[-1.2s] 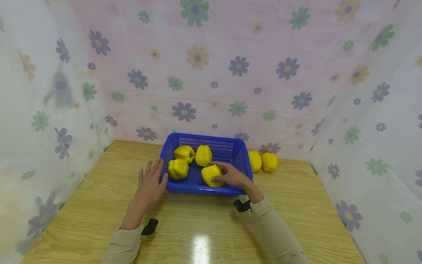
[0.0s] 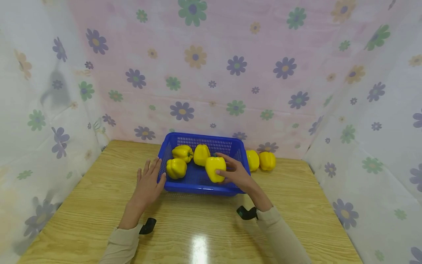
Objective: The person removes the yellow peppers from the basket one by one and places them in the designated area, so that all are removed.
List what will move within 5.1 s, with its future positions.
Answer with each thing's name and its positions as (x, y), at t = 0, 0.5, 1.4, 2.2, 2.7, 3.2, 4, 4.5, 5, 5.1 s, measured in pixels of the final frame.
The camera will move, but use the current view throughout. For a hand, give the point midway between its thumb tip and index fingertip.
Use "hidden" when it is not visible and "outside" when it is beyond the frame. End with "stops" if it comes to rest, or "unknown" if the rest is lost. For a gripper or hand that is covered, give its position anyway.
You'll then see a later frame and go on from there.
yellow bell pepper: (216, 169) (224, 172) (260, 172) (273, 178) (285, 177) (287, 172) (284, 164) stops
right hand: (219, 162) (230, 165) (268, 167) (281, 174) (293, 172) (295, 168) (293, 160) stops

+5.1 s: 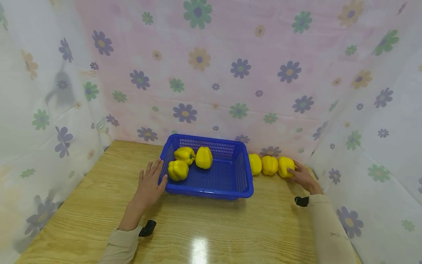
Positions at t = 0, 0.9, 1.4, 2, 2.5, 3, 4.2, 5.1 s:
yellow bell pepper: (204, 158) (204, 158) (204, 158) (204, 158) (204, 158) (204, 158) (205, 162) (205, 170)
right hand: (294, 164) (295, 152) (272, 147) (233, 152) (216, 146) (214, 146) (210, 160) (209, 169)

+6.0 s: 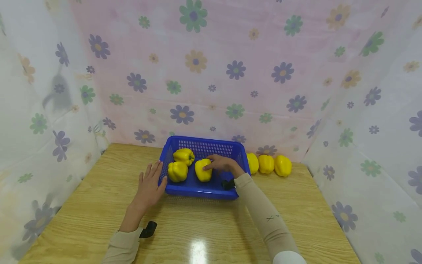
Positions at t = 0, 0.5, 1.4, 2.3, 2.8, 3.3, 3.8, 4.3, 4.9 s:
yellow bell pepper: (204, 170) (212, 167) (210, 168) (210, 154) (208, 157) (211, 167) (224, 173) (246, 175) (264, 175)
right hand: (208, 165) (212, 161) (210, 163) (212, 148) (213, 150) (219, 159) (233, 165) (256, 169) (273, 173)

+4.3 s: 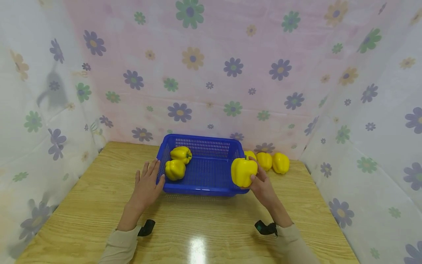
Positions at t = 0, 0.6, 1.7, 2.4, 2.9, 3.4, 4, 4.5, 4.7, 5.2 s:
yellow bell pepper: (244, 172) (261, 173) (255, 180) stops
right hand: (254, 166) (270, 170) (262, 174) (259, 173) (260, 176) (261, 175) (264, 176) (257, 170) (246, 171) (220, 169)

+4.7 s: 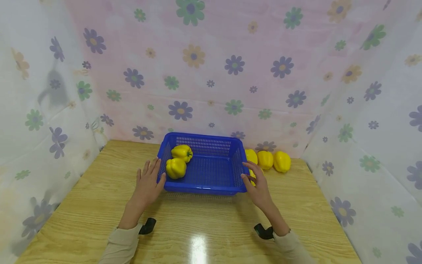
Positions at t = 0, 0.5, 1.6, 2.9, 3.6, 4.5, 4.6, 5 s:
right hand: (247, 169) (221, 168) (187, 167) (179, 167) (179, 168) (176, 170) (176, 169) (178, 168)

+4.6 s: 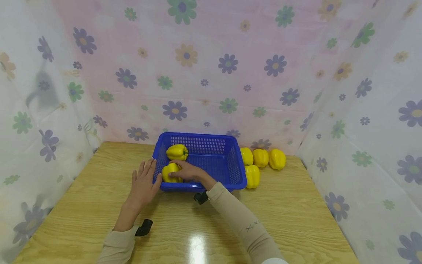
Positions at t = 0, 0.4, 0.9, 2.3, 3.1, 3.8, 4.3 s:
yellow bell pepper: (172, 173) (173, 173) (173, 173) (184, 165) (203, 171) (227, 175) (241, 174)
right hand: (172, 170) (174, 168) (175, 169) (190, 158) (211, 165) (237, 170) (251, 169)

